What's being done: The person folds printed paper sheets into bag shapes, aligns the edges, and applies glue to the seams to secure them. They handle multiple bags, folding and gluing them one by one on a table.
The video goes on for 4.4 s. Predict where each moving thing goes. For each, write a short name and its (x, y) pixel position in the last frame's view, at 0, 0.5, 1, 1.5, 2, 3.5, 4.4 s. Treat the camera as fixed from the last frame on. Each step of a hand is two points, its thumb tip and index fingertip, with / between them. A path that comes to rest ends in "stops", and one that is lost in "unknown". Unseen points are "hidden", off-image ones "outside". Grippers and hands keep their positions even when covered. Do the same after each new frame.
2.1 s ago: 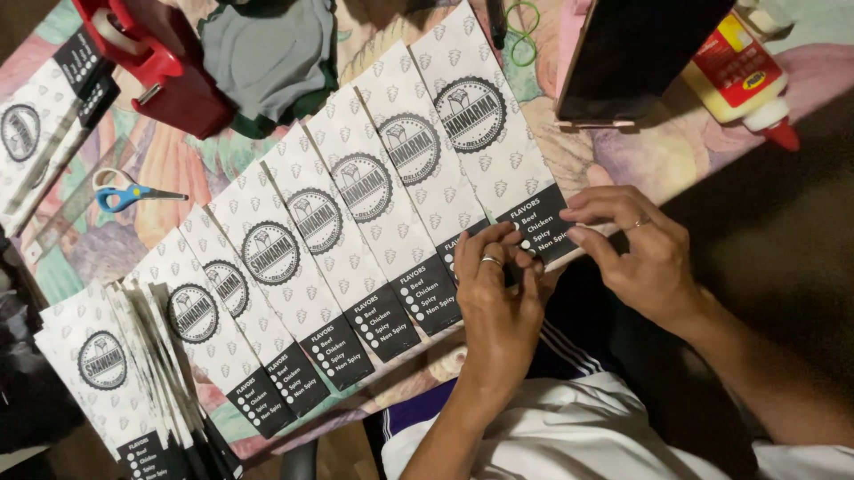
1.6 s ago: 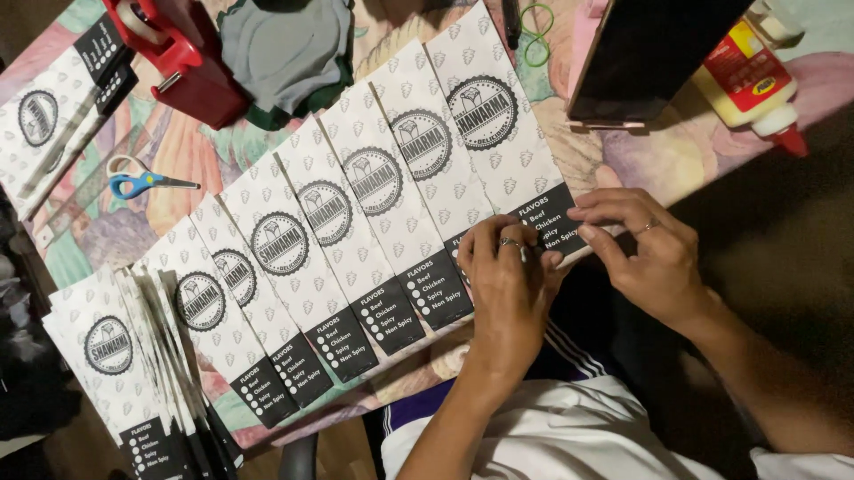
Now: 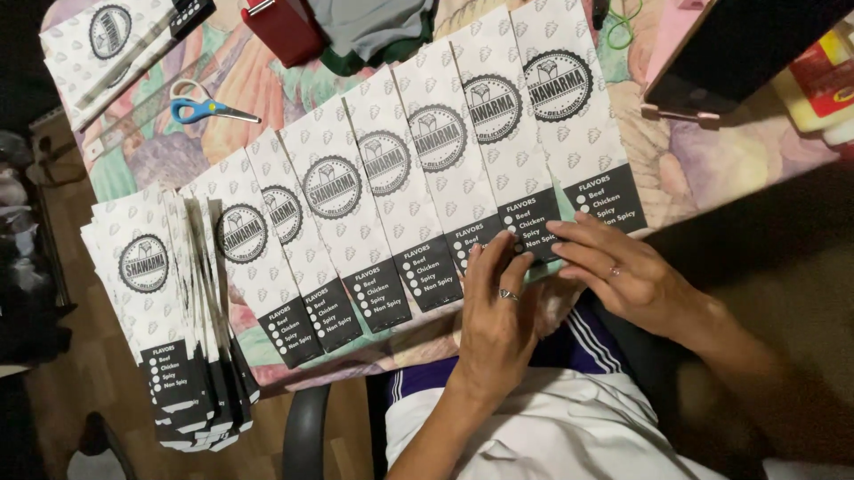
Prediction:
left hand: (545, 293)/(529, 257) (529, 291)/(531, 271) (536, 261)/(525, 272) (529, 270)/(516, 267) (540, 266)/(520, 252) (524, 268)/(521, 240) (486, 307)/(483, 292)
right hand: (566, 272)/(556, 243) (588, 266)/(573, 255) (558, 246)/(568, 249) (559, 238)/(568, 235) (566, 234)/(567, 232) (568, 238)/(561, 236) (512, 286)/(504, 282)

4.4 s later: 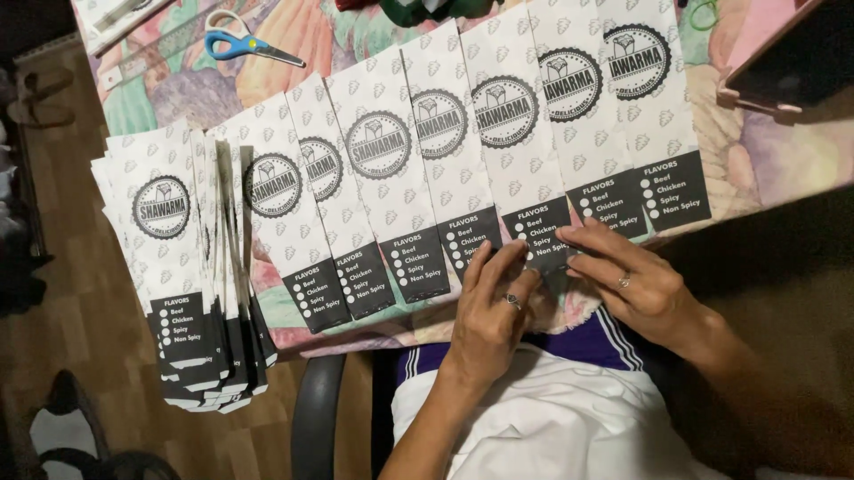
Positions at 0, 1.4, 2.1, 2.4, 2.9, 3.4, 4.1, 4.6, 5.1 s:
white and black shawarma paper bag: (516, 147) (514, 147) (511, 145) (508, 142) (503, 137) (495, 118) (507, 124) stops
left hand: (539, 288)/(536, 272) (563, 258)/(531, 247) (526, 253)/(526, 251) (539, 257)/(525, 243) (517, 272)/(527, 250) (461, 306)/(458, 277) (468, 296)/(475, 286) (466, 274)/(460, 278) (476, 271)/(460, 256)
right hand: (567, 268)/(560, 264) (557, 242)/(571, 241) (564, 235)/(571, 236) (565, 237)/(571, 244) (589, 227)/(568, 232) (516, 272)/(510, 247) (520, 281)/(511, 273) (498, 260)/(510, 261) (512, 252)/(501, 239)

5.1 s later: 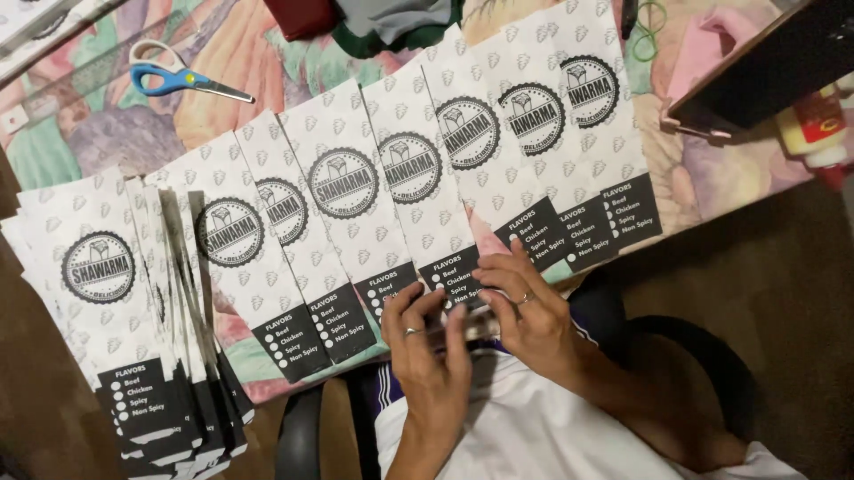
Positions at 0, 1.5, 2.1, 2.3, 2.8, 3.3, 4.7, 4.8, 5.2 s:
white and black shawarma paper bag: (356, 215) (387, 200) (396, 202) (398, 202) (394, 204) stops
left hand: (456, 308)/(438, 294) (468, 317)/(440, 299) (421, 348)/(423, 328) (417, 348)/(428, 330) (420, 325)/(422, 328) (414, 325)/(413, 315) (415, 324)/(400, 303) (405, 336)/(398, 304) (371, 346)/(361, 328)
right hand: (490, 288)/(478, 276) (514, 278)/(498, 264) (468, 322)/(461, 309) (473, 326)/(470, 311) (461, 308)/(459, 308) (457, 300)/(461, 306) (458, 301)/(459, 304) (466, 298)/(459, 308) (444, 315)/(436, 300)

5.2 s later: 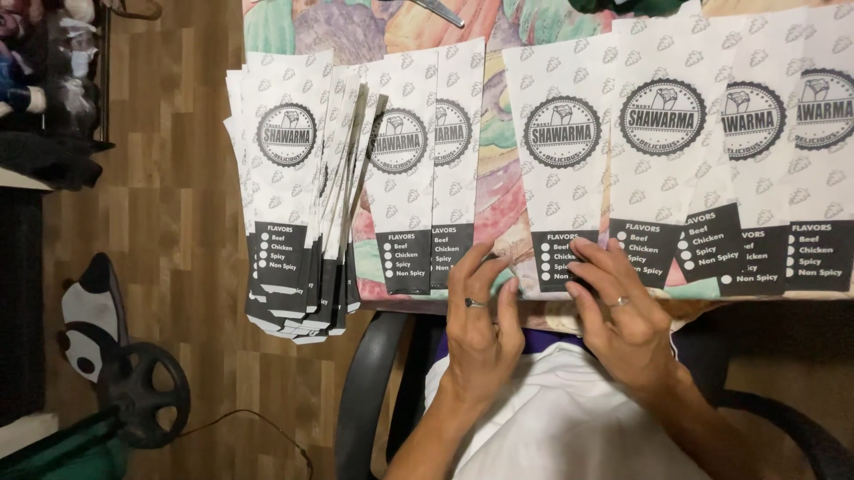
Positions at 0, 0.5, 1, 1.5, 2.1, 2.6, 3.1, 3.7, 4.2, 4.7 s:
white and black shawarma paper bag: (563, 164) (622, 157) (642, 154) stops
white and black shawarma paper bag: (454, 164) (509, 158) (516, 157) (529, 167) (529, 169) (529, 169) (529, 170) (530, 169) (532, 170) (606, 153)
white and black shawarma paper bag: (400, 171) (400, 171) (400, 171) (400, 171) (400, 171) (400, 171) (400, 171) (400, 171) (408, 170) (514, 162)
left hand: (506, 280)/(503, 260) (602, 277)/(561, 220) (508, 294)/(505, 258) (513, 303)/(516, 295) (517, 284)/(509, 290) (508, 281)/(498, 276) (512, 284)/(490, 265) (525, 284)/(495, 266) (479, 260)/(444, 232) (498, 300)/(479, 256)
right hand: (575, 282)/(573, 265) (620, 276)/(623, 259) (536, 300)/(533, 273) (543, 299)/(543, 293) (544, 282)/(554, 294) (545, 281)/(547, 277) (547, 281)/(546, 278) (556, 279)/(549, 277) (563, 289)/(541, 267) (549, 301)/(544, 278)

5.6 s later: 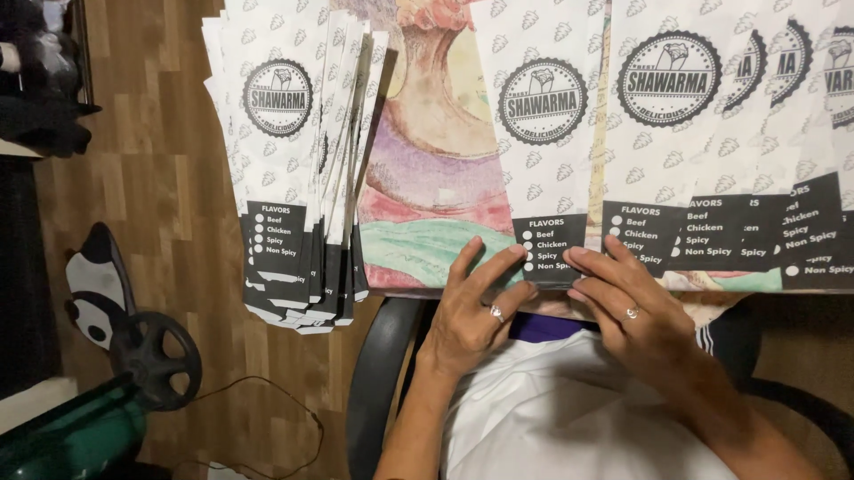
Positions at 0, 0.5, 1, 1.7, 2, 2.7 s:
white and black shawarma paper bag: (546, 140) (545, 142) (546, 140) (553, 141) (550, 145) (554, 158)
left hand: (526, 292)/(532, 285) (533, 277)/(526, 281) (523, 275)/(521, 260) (533, 272)/(514, 254) (526, 273)/(515, 259) (495, 263)/(489, 242)
right hand: (567, 284)/(572, 281) (572, 280)/(581, 283) (587, 268)/(585, 275) (569, 267)/(579, 254) (583, 267)/(575, 256) (751, 258)/(842, 207)

